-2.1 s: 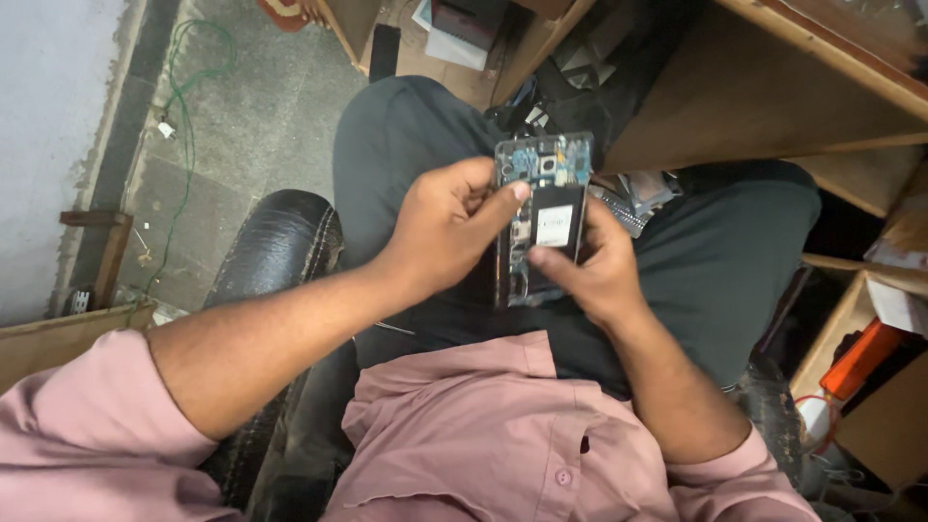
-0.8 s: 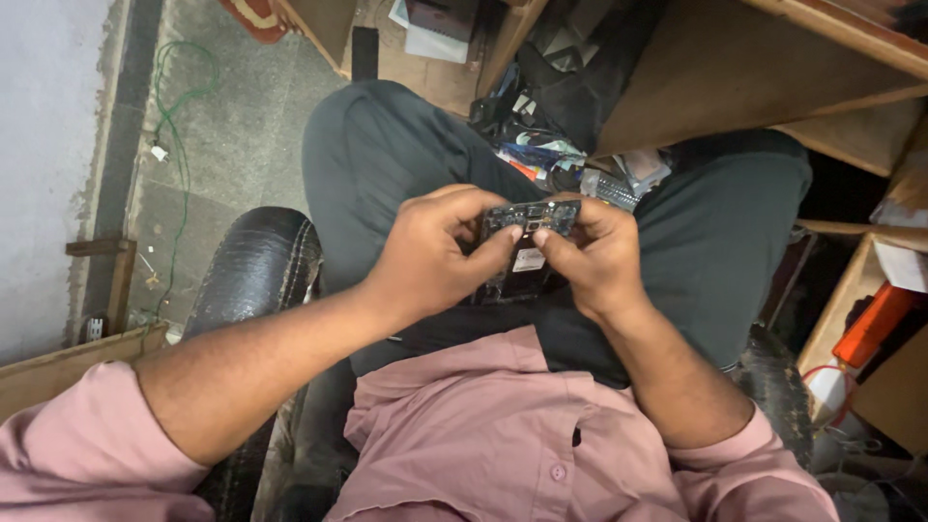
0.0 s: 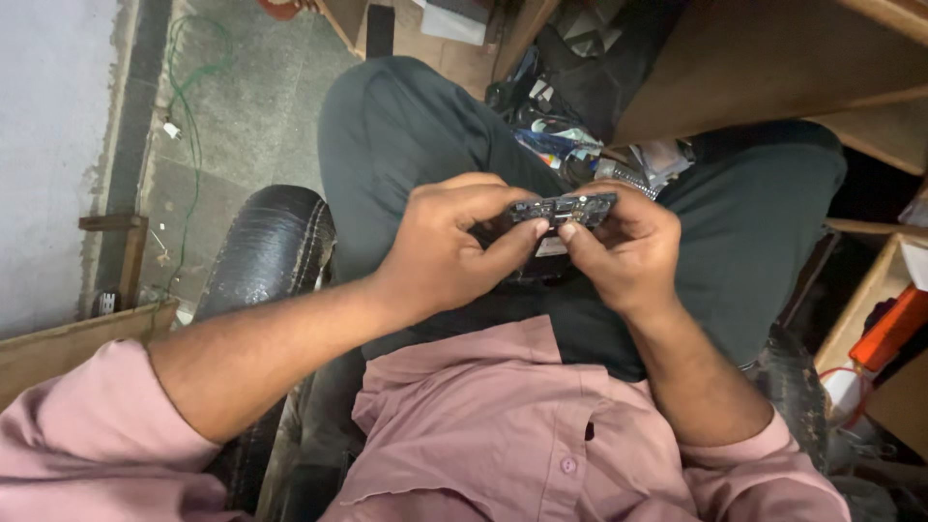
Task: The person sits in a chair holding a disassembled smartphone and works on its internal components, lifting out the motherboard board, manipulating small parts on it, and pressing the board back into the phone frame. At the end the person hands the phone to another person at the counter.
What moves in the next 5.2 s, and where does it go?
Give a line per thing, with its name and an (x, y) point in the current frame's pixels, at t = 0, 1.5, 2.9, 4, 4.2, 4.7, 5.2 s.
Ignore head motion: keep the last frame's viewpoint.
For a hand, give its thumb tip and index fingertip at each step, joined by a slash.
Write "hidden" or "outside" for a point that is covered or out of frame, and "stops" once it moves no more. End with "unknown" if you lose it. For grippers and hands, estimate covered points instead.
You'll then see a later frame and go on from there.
disassembled smartphone: (555, 232) (544, 245) (557, 240) (529, 153) (533, 149) (525, 148) (522, 144)
left hand: (537, 228)/(538, 207) (510, 189)/(533, 185) (521, 204)/(540, 188) (490, 165)/(501, 114) (511, 183)/(511, 130) (513, 198)/(510, 140) (515, 196)/(507, 140)
right hand: (566, 229)/(572, 203) (577, 228)/(563, 180) (566, 214)/(567, 191) (578, 196)/(563, 145) (581, 193)/(566, 144) (562, 242)/(564, 140) (533, 246)/(575, 123)

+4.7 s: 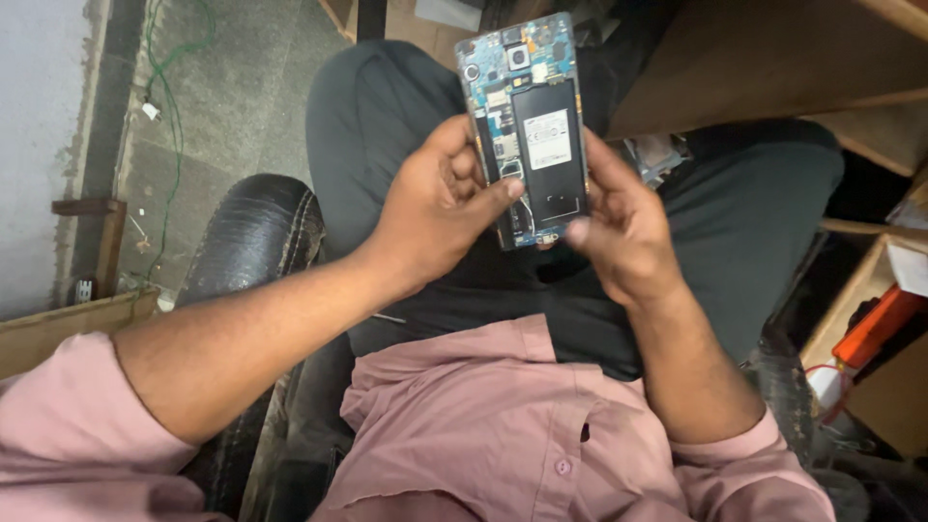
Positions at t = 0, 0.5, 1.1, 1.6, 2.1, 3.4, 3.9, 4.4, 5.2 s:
disassembled smartphone: (528, 133) (525, 129) (521, 140) (525, 157) (519, 149) (665, 189) (650, 191) (583, 176) (302, 24)
left hand: (514, 187)/(512, 124) (516, 185)/(509, 124) (500, 163)/(511, 136) (509, 176)/(520, 157) (538, 236)/(513, 106) (682, 232)/(763, 239) (666, 239)/(729, 214) (577, 227)/(599, 222) (361, 127)/(346, 40)
right hand: (565, 235)/(570, 126) (533, 238)/(582, 108) (529, 241)/(569, 114) (566, 166)/(567, 112) (552, 218)/(556, 147) (669, 266)/(633, 257) (647, 296)/(644, 233) (583, 267)/(595, 202) (517, 302)/(468, 233)

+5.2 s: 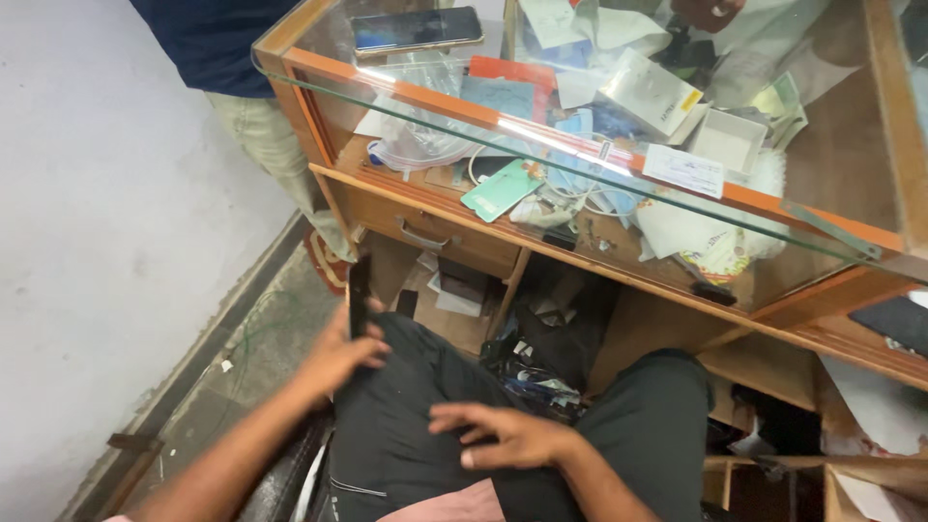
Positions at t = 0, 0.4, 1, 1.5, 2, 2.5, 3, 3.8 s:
disassembled smartphone: (360, 297) (451, 208) (541, 185) (543, 180) (516, 181) stops
left hand: (379, 342)/(380, 303) (444, 240)/(433, 196) (551, 206)/(545, 137) (548, 179)/(562, 150) (468, 306)/(488, 272) (462, 336)/(455, 325) (474, 318)/(454, 318) (455, 298)/(450, 292)
right hand: (467, 461)/(436, 408) (459, 491)/(424, 451) (468, 467)/(433, 428) (468, 476)/(430, 441) (474, 383)/(469, 372) (485, 333)/(526, 293) (441, 335)/(443, 329) (469, 359)/(489, 315)

